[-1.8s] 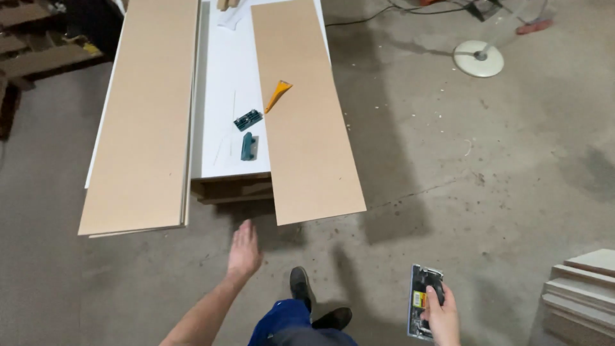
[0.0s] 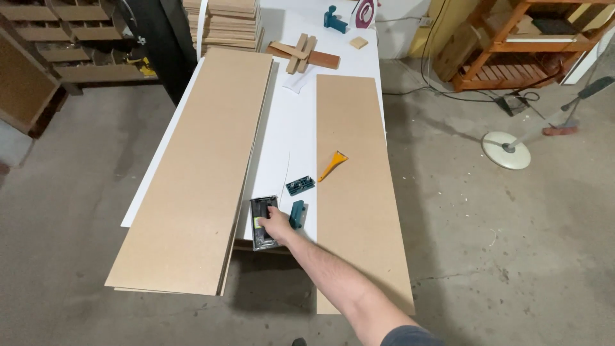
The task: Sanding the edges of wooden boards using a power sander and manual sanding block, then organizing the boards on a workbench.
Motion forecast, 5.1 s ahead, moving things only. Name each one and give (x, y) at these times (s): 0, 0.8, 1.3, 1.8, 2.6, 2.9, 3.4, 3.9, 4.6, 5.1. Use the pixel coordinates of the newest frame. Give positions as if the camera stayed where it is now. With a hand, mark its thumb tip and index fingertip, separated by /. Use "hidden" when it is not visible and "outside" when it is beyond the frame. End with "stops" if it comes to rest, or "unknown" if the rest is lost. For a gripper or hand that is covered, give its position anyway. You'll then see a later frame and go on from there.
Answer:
yellow-handled scraper: (333, 164) (304, 145) (287, 140) stops
long MDF board: (357, 183) (357, 183) (350, 173) (343, 182) (394, 186) (380, 184) (375, 174) (359, 166) stops
teal edge trimmer: (298, 214) (298, 214) (298, 214) (298, 214) (298, 214) (298, 214) (298, 214) (298, 214) (366, 280) (317, 301)
right hand: (257, 219)/(266, 209) (303, 154)/(298, 148) (407, 260)/(404, 248) (367, 286)/(374, 265) (435, 248)/(436, 220) (414, 247)/(411, 228) (403, 237)/(399, 220) (317, 220)/(322, 216) (367, 282)/(387, 275) (324, 299)/(335, 299)

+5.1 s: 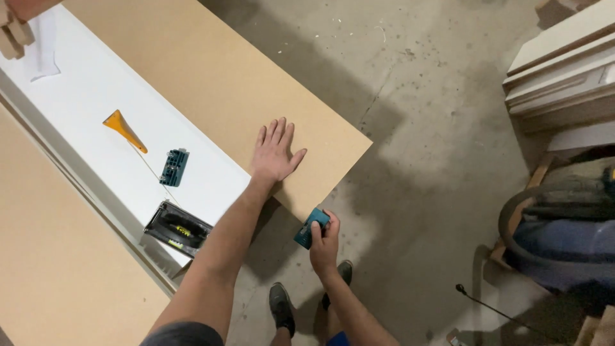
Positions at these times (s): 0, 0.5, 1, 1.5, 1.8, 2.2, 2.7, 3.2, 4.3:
teal edge trimmer: (312, 228) (308, 224) (347, 179) (386, 136) (383, 170) (305, 227) (306, 228) (333, 197) (359, 184)
left hand: (307, 153)/(292, 126) (306, 152)/(292, 127) (307, 151)/(293, 126) (307, 150)/(294, 124) (308, 149)/(294, 123) (306, 153)/(293, 126) (307, 152)/(293, 127) (307, 153)/(293, 127) (338, 193)/(332, 173)
right hand: (316, 222)/(324, 212) (310, 221)/(320, 211) (351, 174)/(360, 167) (393, 129)/(401, 125) (388, 165)/(401, 157) (308, 223)/(317, 213) (310, 224)/(320, 213) (336, 190)/(345, 183) (364, 188)/(376, 164)

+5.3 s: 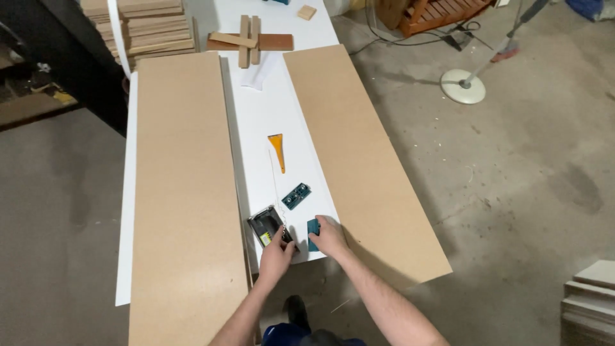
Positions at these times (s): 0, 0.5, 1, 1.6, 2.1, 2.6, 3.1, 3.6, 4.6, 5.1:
black hand sanding block: (272, 230) (267, 216) (372, 243) (406, 327) (415, 289) (425, 287) (440, 281) (420, 289) (403, 305) (385, 218)
teal edge trimmer: (314, 235) (311, 218) stops
left hand: (293, 242)/(281, 225) (279, 238)/(277, 231) (321, 236)/(323, 238) (395, 234)/(388, 207) (397, 240)/(389, 212) (397, 242)/(390, 213) (396, 244)/(390, 215) (397, 244)/(391, 214) (375, 253)/(372, 242) (279, 181)/(279, 181)
right hand: (310, 233)/(318, 216) (266, 221)/(272, 222) (387, 236)/(376, 240) (422, 331)/(416, 330) (427, 289)/(417, 294) (439, 284)/(430, 290) (456, 279)/(448, 280) (434, 289)/(424, 292) (407, 304)/(412, 296) (387, 210)/(391, 203)

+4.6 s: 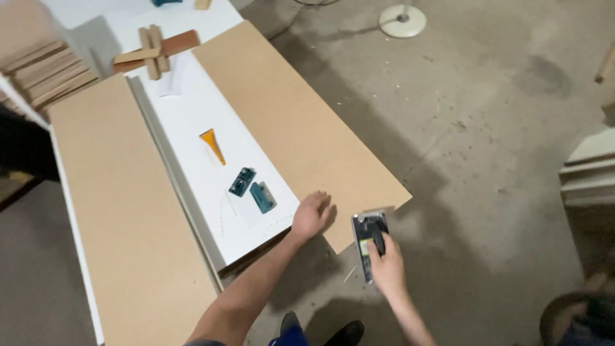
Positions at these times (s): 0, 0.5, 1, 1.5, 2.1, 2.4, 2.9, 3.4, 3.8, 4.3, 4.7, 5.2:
black hand sanding block: (372, 245) (338, 171) (345, 166) stops
yellow-handled scraper: (212, 145) (212, 145) (237, 120) (379, 159) (425, 176) (422, 177) (422, 176) (411, 186) (393, 202) (365, 225) (351, 235) (352, 238)
left hand: (331, 206)/(328, 197) (220, 173)/(222, 173) (250, 141)/(248, 145) (394, 185)/(396, 188) (385, 213)/(386, 216) (385, 214)/(385, 216) (383, 214)/(383, 217) (383, 215)/(383, 217) (368, 227)/(367, 229) (341, 253)/(337, 251) (337, 256)/(335, 248) (333, 255)/(332, 248)
right hand: (371, 242)/(377, 234) (335, 162)/(338, 154) (311, 162)/(308, 156) (388, 161)/(372, 155) (430, 180)/(413, 178) (426, 183)/(409, 180) (425, 181)/(409, 179) (416, 191)/(400, 187) (398, 207)/(382, 201) (370, 230)/(356, 221) (353, 243)/(341, 231) (355, 246)/(344, 233)

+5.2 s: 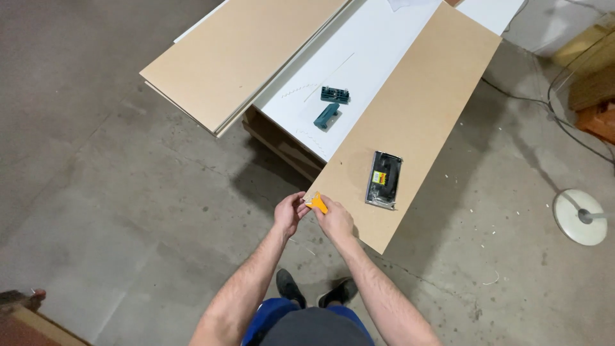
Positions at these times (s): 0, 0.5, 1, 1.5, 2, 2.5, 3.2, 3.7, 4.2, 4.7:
black hand sanding block: (384, 180) (384, 180) (384, 180) (384, 180) (384, 180) (384, 180) (384, 180) (379, 188) (312, 194) (364, 236)
yellow-handled scraper: (319, 204) (385, 230) (399, 248) (397, 248) (323, 205) (309, 180) (298, 80) stops
left hand: (298, 194)/(304, 193) (299, 195)/(303, 192) (299, 196)/(301, 192) (297, 196)/(299, 192) (289, 193)/(301, 193) (291, 177)/(289, 182) (303, 170)/(296, 173) (348, 155)/(360, 158) (361, 168)/(377, 158) (358, 169)/(375, 160)
right hand: (313, 208)/(321, 196) (380, 234)/(379, 220) (390, 252)/(384, 238) (390, 253)/(385, 239) (318, 208)/(322, 194) (304, 186)/(303, 173) (291, 95)/(302, 86) (377, 186)/(385, 197) (318, 190)/(329, 205) (377, 236)/(387, 249)

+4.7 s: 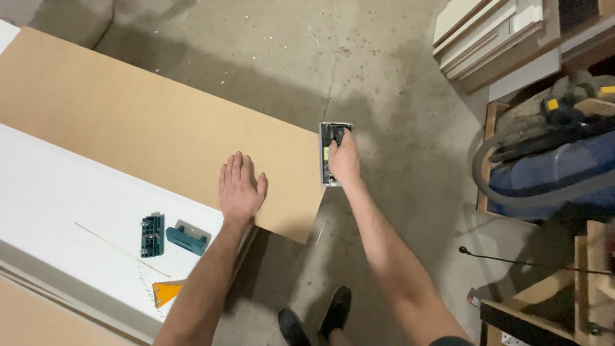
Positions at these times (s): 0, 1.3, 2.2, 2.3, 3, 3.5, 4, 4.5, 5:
black hand sanding block: (336, 154) (339, 151) (336, 154) (321, 199) (336, 149) (333, 158) (312, 211) (289, 278) (461, 273)
left hand: (264, 176)/(247, 157) (259, 174)/(243, 155) (260, 175)/(244, 156) (260, 174)/(244, 154) (261, 176)/(245, 157) (261, 175)/(245, 155) (259, 174)/(243, 154) (259, 175)/(243, 155) (278, 163)/(264, 168)
right hand: (336, 140)/(346, 128) (346, 143)/(347, 138) (340, 144)/(347, 138) (326, 189)/(333, 183) (335, 132)/(341, 127) (333, 141)/(341, 135) (309, 200)/(319, 189) (280, 273)/(292, 250) (460, 266)/(468, 252)

